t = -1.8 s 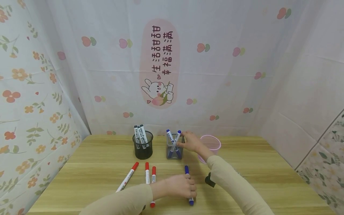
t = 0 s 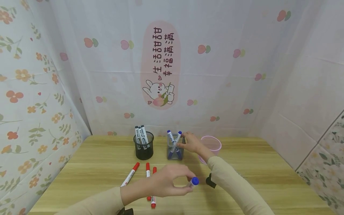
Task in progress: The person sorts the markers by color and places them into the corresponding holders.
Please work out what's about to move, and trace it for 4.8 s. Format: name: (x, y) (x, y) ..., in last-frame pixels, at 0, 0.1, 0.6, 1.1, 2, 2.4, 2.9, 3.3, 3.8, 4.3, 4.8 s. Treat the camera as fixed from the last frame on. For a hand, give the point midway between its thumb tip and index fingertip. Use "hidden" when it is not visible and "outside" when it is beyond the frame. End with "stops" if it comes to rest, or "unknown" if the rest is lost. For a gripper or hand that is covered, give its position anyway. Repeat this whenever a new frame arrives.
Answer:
blue-capped white marker: (191, 185) (190, 184) (187, 174) (181, 154) (175, 136) (174, 131) (176, 127) (177, 124) (176, 124) (177, 124) (177, 128)
left hand: (197, 187) (196, 185) (192, 171) (185, 150) (179, 130) (178, 126) (180, 121) (180, 119) (181, 118) (181, 118) (181, 122)

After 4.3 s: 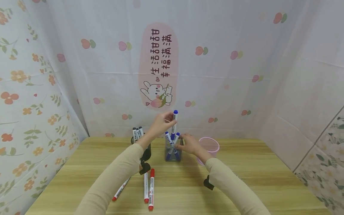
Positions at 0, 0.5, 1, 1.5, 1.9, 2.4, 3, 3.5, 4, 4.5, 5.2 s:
blue-capped white marker: (174, 125) (174, 129) (172, 137) (171, 140) (175, 145) stops
left hand: (179, 119) (179, 124) (176, 131) (174, 136) (171, 135) (165, 141) (159, 155) (144, 169) (130, 180) (130, 185) (124, 186)

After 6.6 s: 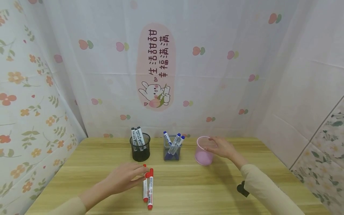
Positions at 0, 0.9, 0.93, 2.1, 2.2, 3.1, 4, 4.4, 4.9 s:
red-capped white marker: (139, 177) (185, 170) (187, 168) (196, 138) (197, 137) (201, 129) (207, 132) (206, 139) (204, 145)
left hand: (149, 178) (191, 167) (192, 166) (201, 134) (202, 132) (207, 124) (212, 128) (212, 133) (208, 141)

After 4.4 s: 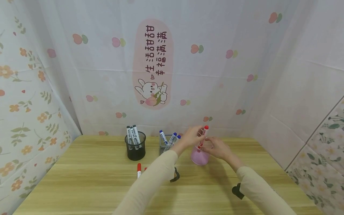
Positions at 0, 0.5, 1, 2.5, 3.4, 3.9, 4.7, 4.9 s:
red-capped white marker: (203, 139) (200, 145) (199, 149) stops
red-capped white marker: (139, 172) (139, 172) (139, 172) (139, 172) (139, 172) (131, 185) stops
left hand: (208, 133) (205, 141) (203, 142) (179, 168) (145, 187) (143, 194) stops

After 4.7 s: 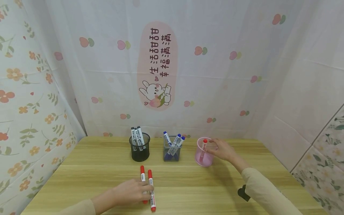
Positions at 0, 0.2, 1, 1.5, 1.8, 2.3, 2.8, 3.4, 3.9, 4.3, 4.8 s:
red-capped white marker: (144, 184) (144, 183) (155, 178) (166, 181) (175, 177) (182, 165) (190, 154) (194, 142) (194, 134) (196, 129) (200, 126)
left hand: (149, 198) (149, 196) (162, 188) (175, 183) (182, 173) (190, 159) (196, 146) (201, 134) (200, 125) (202, 120) (206, 117)

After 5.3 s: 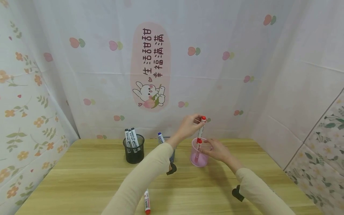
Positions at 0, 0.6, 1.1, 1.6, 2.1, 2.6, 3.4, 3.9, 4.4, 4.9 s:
red-capped white marker: (201, 130) (203, 143) (201, 150) (203, 152) stops
left hand: (207, 122) (209, 134) (207, 142) (204, 138) (194, 139) (179, 158) (157, 195) (151, 200) (151, 203) (159, 204)

